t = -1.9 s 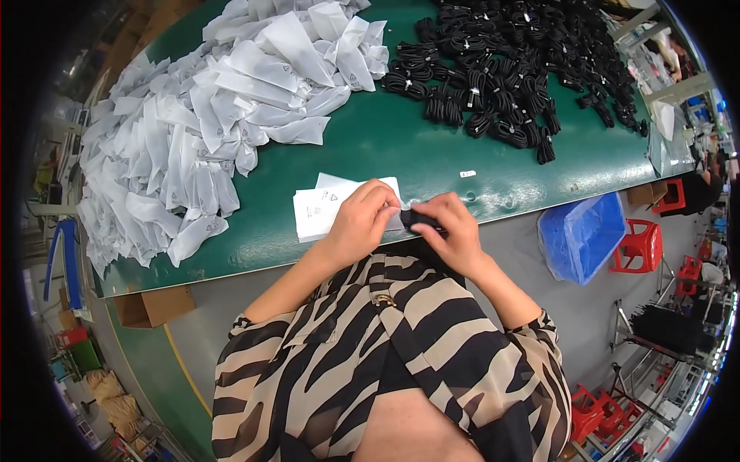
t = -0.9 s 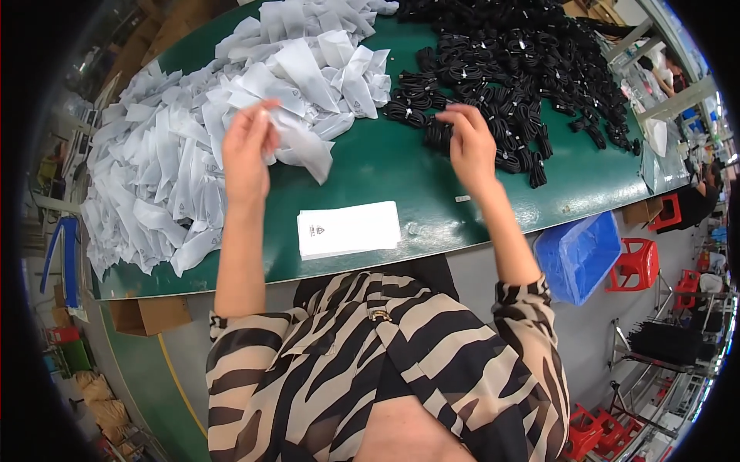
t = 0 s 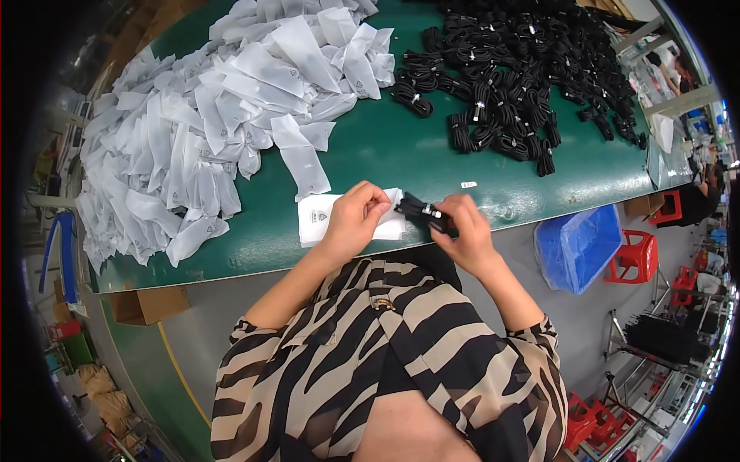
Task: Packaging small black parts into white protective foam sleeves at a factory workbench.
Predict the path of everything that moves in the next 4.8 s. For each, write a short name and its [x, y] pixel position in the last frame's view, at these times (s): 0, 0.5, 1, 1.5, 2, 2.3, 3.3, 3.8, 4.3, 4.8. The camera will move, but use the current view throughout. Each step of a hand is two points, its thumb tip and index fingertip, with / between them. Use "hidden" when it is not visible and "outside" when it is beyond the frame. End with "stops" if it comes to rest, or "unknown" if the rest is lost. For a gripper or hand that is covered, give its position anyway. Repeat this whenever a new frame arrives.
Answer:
coiled black cable: [425, 214] [427, 209] [420, 222] [402, 208] [391, 192] [392, 181] hidden hidden hidden hidden
white protective sleeve: [347, 217] [347, 216] [353, 204] [370, 206] [378, 210] [377, 209] hidden hidden hidden hidden
coiled black cable: [459, 132] [459, 132] [459, 132] [459, 132] [459, 132] [459, 132] [456, 135] [427, 212] [421, 229] hidden
white protective sleeve: hidden hidden hidden hidden hidden hidden [352, 215] [349, 219] [358, 208] [372, 179]
left hand: [384, 206]/[382, 205] [382, 207]/[381, 205] [393, 215]/[392, 212] [392, 200]/[391, 201] [377, 166]/[394, 165] [376, 166]/[387, 169] [387, 212]/[386, 200] [394, 215]/[391, 215] [397, 220]/[395, 218] [339, 163]/[343, 153]
right hand: [437, 224]/[439, 204] [434, 222]/[444, 205] [420, 229]/[431, 214] [405, 221]/[411, 204] [395, 210]/[398, 185] [400, 203]/[399, 195] [452, 141]/[464, 129] [441, 210]/[433, 199] [425, 227]/[426, 224] [440, 184]/[444, 167]

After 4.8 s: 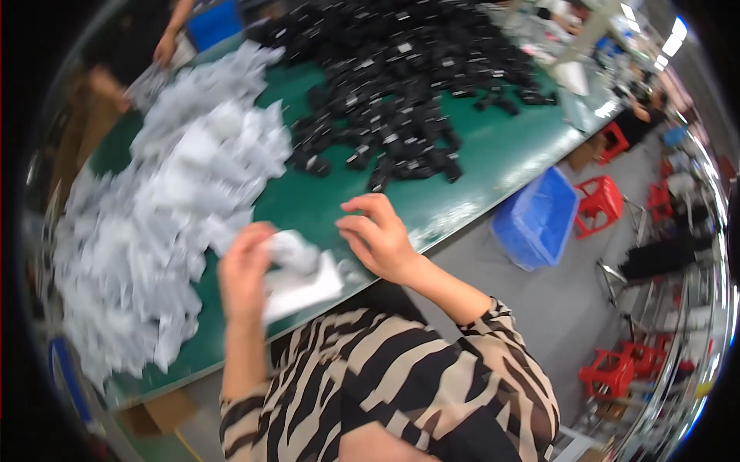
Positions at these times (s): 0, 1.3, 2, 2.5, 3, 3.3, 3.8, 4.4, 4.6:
white protective sleeve: [291, 252] [220, 241] stops
coiled black cable: [380, 174] [354, 277] [341, 274] hidden hidden hidden hidden hidden hidden
white protective sleeve: hidden [294, 292] [307, 281] [322, 280] [232, 223] [255, 212] stops
coiled black cable: [412, 170] [412, 170] [412, 170] [412, 170] [419, 184] [422, 191] [367, 270] [342, 268] hidden
white protective sleeve: hidden hidden hidden hidden [296, 291] [296, 291] [298, 292] [311, 284] [257, 231]
left hand: [261, 248]/[262, 237] [321, 275]/[318, 274] [320, 276]/[314, 274] [322, 265]/[319, 266] [197, 225]/[196, 217] [318, 273]/[312, 262] [328, 278]/[325, 279] [325, 272]/[319, 270] [221, 219]/[225, 213]
right hand: [353, 233]/[347, 218] [372, 282]/[359, 263] [339, 289]/[347, 267] [334, 297]/[333, 271] [382, 185]/[382, 163] [406, 192]/[420, 178] [381, 273]/[373, 259] [350, 277]/[342, 261] [357, 190]/[354, 170]

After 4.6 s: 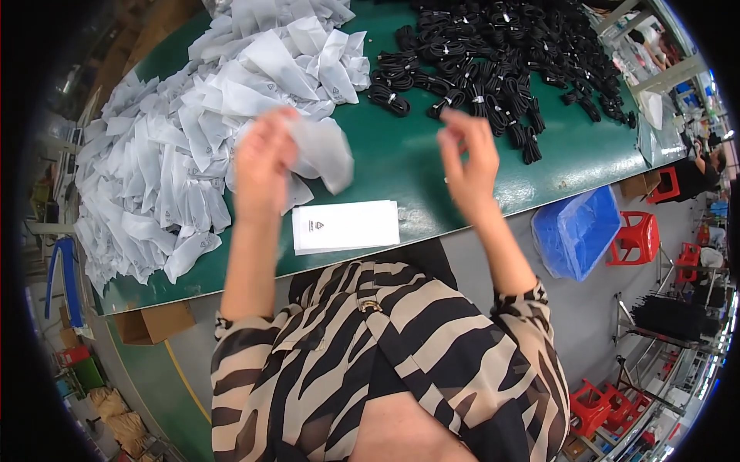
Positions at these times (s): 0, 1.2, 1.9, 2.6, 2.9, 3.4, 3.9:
white protective sleeve: [320, 150] [270, 136] stops
coiled black cable: [445, 104] [412, 226] [398, 214] hidden hidden hidden hidden
white protective sleeve: [346, 226] [340, 227] [357, 209] [339, 150] [376, 144] stops
coiled black cable: [390, 99] [390, 99] [390, 99] [390, 99] [404, 129] [423, 219] [414, 229]
left hand: [284, 127]/[289, 123] [380, 215]/[377, 215] [375, 204]/[369, 202] [236, 102]/[235, 91] [385, 224]/[382, 210] [381, 217]/[379, 215] [386, 223]/[382, 221]
right hand: [439, 137]/[442, 116] [436, 242]/[419, 225] [411, 228]/[401, 215] [395, 103]/[405, 87] [409, 123]/[408, 117] [442, 220]/[434, 210] [424, 234]/[421, 224]

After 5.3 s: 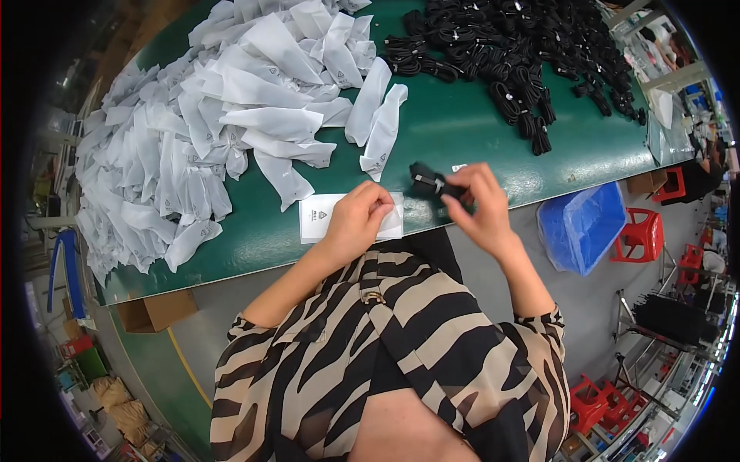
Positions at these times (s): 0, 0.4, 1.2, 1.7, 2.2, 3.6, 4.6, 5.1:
coiled black cable: [437, 187] [423, 218] [394, 192] hidden hidden hidden hidden hidden
white protective sleeve: [349, 217] [355, 216] [380, 203] [350, 112] stops
coiled black cable: [504, 102] [504, 102] [504, 102] [499, 99] [437, 209] [415, 218] hidden hidden
white protective sleeve: hidden hidden hidden [357, 217] [354, 215] [366, 218] [278, 71] [314, 75]
coiled black cable: hidden hidden hidden hidden [519, 121] [519, 121] [509, 126] [452, 205]
left hand: [388, 206]/[384, 205] [391, 209]/[390, 208] [376, 178]/[374, 176] [378, 195]/[378, 179] [393, 212]/[390, 210] [390, 200]/[385, 198] [243, 61]/[237, 44] [404, 220]/[401, 214]
right hand: [450, 195]/[455, 178] [437, 227]/[436, 210] [409, 207]/[417, 187] [496, 110]/[506, 99] [448, 218]/[447, 196] [415, 229]/[425, 216] [505, 128]/[517, 121] [455, 217]/[458, 196]

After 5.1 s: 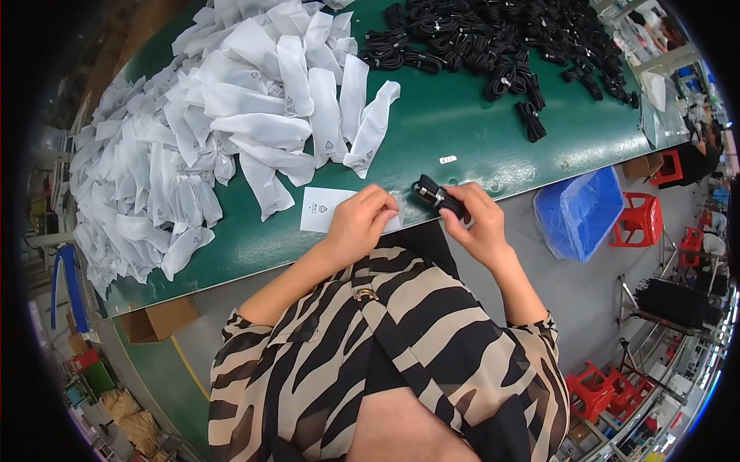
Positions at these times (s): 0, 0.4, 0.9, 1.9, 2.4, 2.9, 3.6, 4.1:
coiled black cable: [441, 199] [425, 225] [412, 206] hidden hidden hidden hidden hidden
pile of filled white sleeves: [199, 141] [199, 141] [199, 141] [185, 128] [177, 134] [195, 136] stops
left hand: [393, 216]/[390, 211] [392, 210]/[389, 208] [394, 203]/[389, 199] [304, 164]/[276, 115] [292, 127]/[263, 85] [287, 233]/[264, 199] [269, 239]/[250, 218] [375, 389]/[358, 395]
right hand: [445, 211]/[447, 190] [431, 236]/[430, 213] [410, 216]/[417, 201] [295, 143]/[303, 82] [283, 95]/[292, 48] [418, 67]/[406, 48] [457, 54]/[445, 33] [214, 332]/[194, 340]

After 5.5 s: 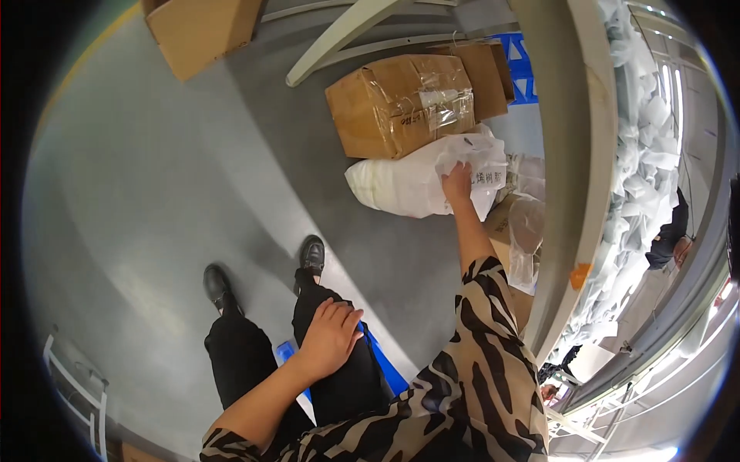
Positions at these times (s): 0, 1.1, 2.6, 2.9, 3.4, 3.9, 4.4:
stack of flat white sleeves: hidden hidden [516, 420] [596, 442] [619, 402] [597, 421] [527, 384]
left hand: [359, 334]/[361, 310] [368, 283]/[366, 257] outside/[529, 402] [493, 442]/[505, 425] [434, 363]/[430, 358] [511, 394]/[508, 386] [510, 399]/[532, 380]
right hand: [438, 176]/[453, 165] [456, 164]/[477, 150] [550, 460]/[561, 416] [593, 448]/[594, 437] [620, 402]/[620, 396] [592, 426]/[595, 415] [477, 417]/[474, 415]

